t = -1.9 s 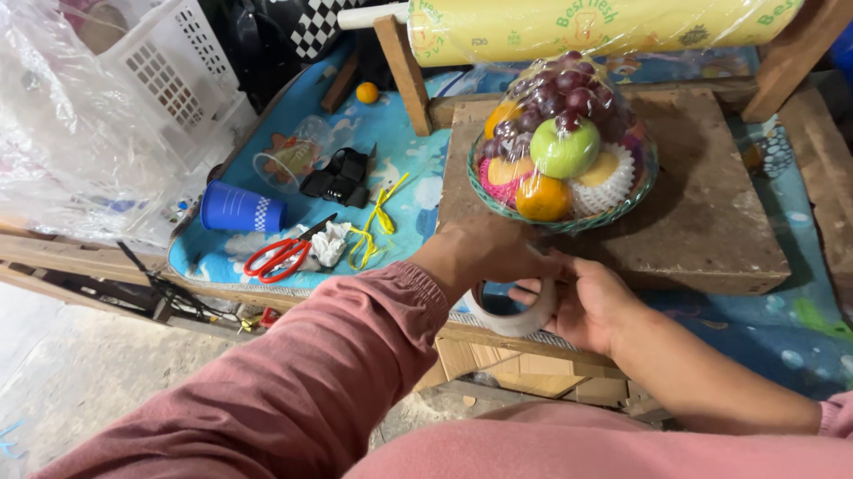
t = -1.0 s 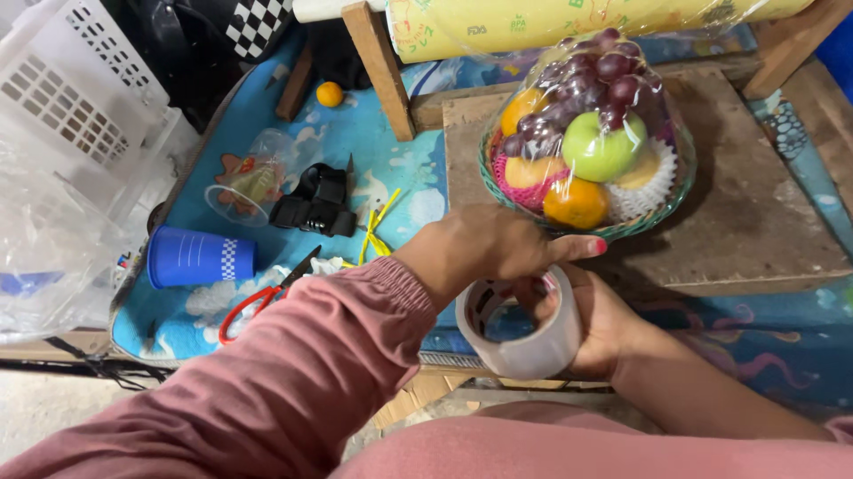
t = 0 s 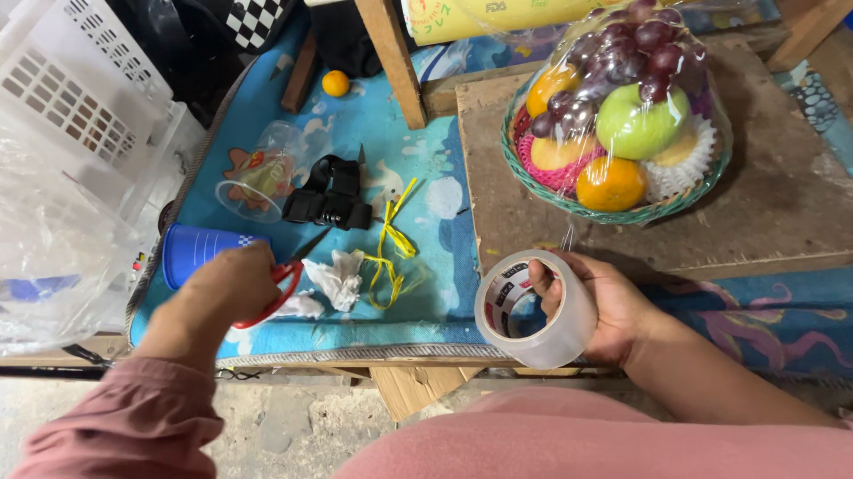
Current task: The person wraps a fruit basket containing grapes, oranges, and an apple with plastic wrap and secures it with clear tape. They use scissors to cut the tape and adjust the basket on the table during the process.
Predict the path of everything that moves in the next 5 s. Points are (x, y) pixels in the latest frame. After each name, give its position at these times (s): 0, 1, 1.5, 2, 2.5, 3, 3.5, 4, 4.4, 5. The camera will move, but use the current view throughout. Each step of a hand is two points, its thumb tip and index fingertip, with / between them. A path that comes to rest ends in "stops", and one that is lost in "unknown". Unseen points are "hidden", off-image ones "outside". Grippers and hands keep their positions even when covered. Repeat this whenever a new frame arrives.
plastic-wrapped fruit basket: (617, 122) (617, 122) (617, 122) (617, 122) (613, 123) (627, 113) (657, 96) (631, 111) (622, 181) (610, 178)
roll of clear tape: (534, 307) (529, 322) (744, 258) (733, 230) (810, 213) stops
red-handled scissors: (280, 282) (475, 201) (375, 227) (381, 232) stops
left hand: (278, 281)/(267, 269) (455, 214)/(456, 208) (355, 231)/(383, 196) (614, 292)/(607, 285) (543, 184)/(557, 195) (541, 149)/(561, 162) (539, 156)/(564, 167) (523, 77)/(516, 92) (500, 164)/(506, 162) (482, 154)/(504, 154)
right hand: (557, 252)/(543, 257) (541, 261)/(525, 266) (693, 250)/(696, 208) (678, 194)/(692, 166) (654, 227)/(598, 253) (658, 183)/(620, 195) (783, 152)/(695, 174) (709, 24)/(673, 36) (704, 100)/(675, 99) (668, 79)/(624, 112)

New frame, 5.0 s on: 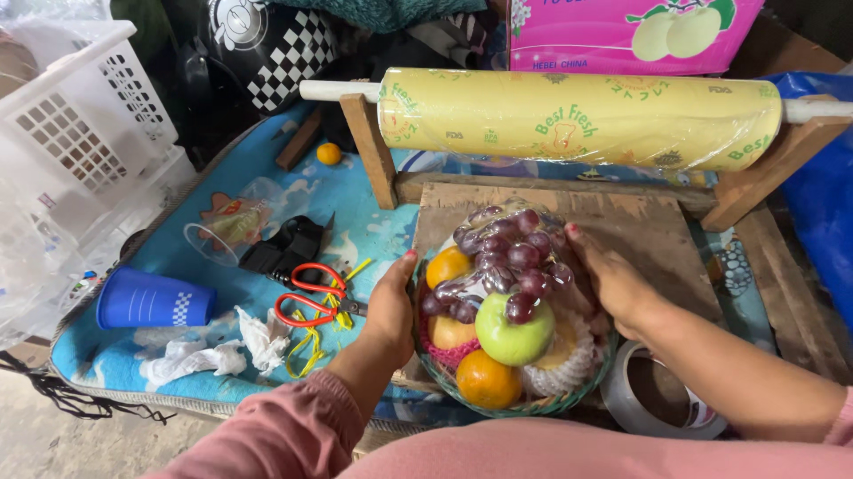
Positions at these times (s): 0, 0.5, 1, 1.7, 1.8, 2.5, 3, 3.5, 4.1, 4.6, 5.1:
plastic-wrapped fruit basket: (512, 309) (505, 306) (504, 315) (519, 314) (518, 311) (511, 312) (523, 313) (506, 311) (478, 318) (520, 320) (490, 300)
left hand: (408, 259)/(434, 260) (406, 288)/(437, 292) (400, 265)/(441, 282) (419, 241)/(459, 261) (418, 239)/(462, 258) (458, 200)/(485, 240) (517, 189)/(520, 216) (487, 212)/(512, 195) (398, 239)/(431, 266) (400, 267)/(449, 269) (381, 271)/(423, 270)
right hand: (577, 232)/(549, 246) (581, 234)/(556, 253) (594, 230)/(555, 264) (596, 207)/(582, 257) (584, 202)/(570, 249) (556, 160)/(542, 212) (546, 170)/(533, 224) (562, 169)/(549, 225) (540, 227)/(516, 242) (587, 227)/(538, 252) (595, 219)/(561, 233)

